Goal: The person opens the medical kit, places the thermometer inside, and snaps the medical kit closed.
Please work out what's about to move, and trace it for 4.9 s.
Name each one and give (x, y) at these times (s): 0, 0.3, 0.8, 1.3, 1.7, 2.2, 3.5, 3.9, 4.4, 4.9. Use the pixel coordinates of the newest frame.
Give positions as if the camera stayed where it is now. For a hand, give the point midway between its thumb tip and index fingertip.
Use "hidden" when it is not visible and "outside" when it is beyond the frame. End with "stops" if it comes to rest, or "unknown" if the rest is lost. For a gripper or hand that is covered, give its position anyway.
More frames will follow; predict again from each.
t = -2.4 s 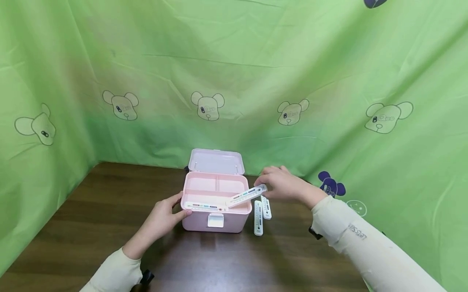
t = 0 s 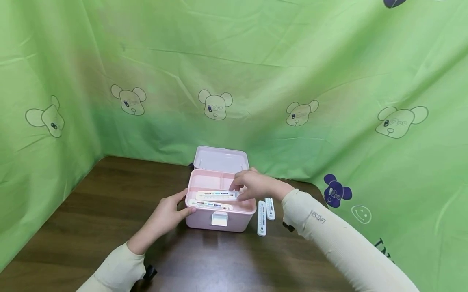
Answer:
right hand: (247, 196) (244, 198) (242, 199) (241, 200) (243, 198) (258, 188) (291, 208) (286, 213) stops

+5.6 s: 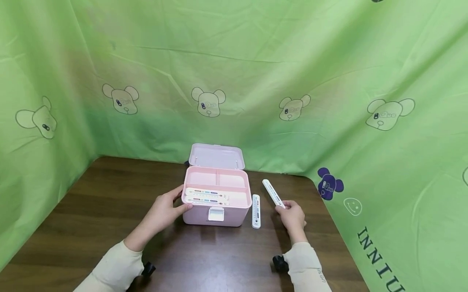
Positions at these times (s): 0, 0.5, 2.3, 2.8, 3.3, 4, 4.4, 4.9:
thermometer in white case: (273, 195) (274, 188) (247, 197) (240, 200) (230, 199) (211, 199) (206, 201) (206, 201)
right hand: (292, 205) (297, 198) (275, 193) (267, 198) (259, 199) (244, 199) (238, 199) (237, 201)

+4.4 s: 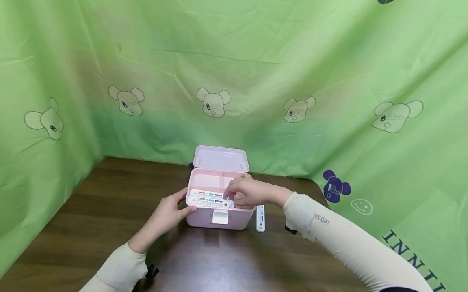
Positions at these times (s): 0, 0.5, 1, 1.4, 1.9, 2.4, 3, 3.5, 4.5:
right hand: (242, 201) (242, 203) (242, 204) (243, 198) (255, 182) (273, 188) (281, 205) (279, 212) (275, 222)

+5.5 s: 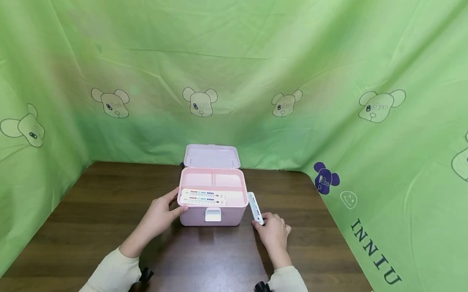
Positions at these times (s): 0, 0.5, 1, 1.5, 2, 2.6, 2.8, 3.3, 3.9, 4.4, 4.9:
thermometer in white case: (256, 208) (257, 209) (263, 202) (271, 194) (273, 189) (264, 191) (260, 190) (252, 185) (237, 187) stops
right hand: (269, 220) (273, 219) (284, 212) (294, 202) (296, 196) (289, 194) (287, 191) (278, 183) (262, 183) stops

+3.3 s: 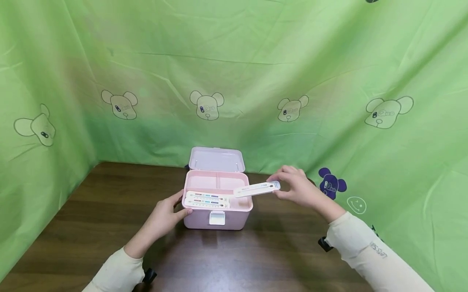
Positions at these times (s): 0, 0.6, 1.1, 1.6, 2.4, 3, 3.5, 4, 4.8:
thermometer in white case: (257, 189) (241, 190) (241, 191) (239, 189) (223, 191) (212, 193) (209, 194) stops
right hand: (283, 188) (266, 187) (267, 187) (264, 185) (250, 191) (241, 192) (238, 194) (238, 196) (240, 192)

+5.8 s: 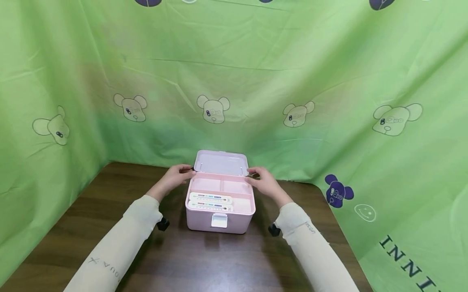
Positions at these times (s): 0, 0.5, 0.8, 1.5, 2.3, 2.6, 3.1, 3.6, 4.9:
left hand: (206, 169) (208, 169) (208, 169) (208, 168) (208, 168) (207, 168) (208, 170) (204, 165) (204, 179)
right hand: (259, 174) (260, 173) (259, 174) (261, 172) (262, 172) (263, 172) (263, 175) (268, 173) (266, 187)

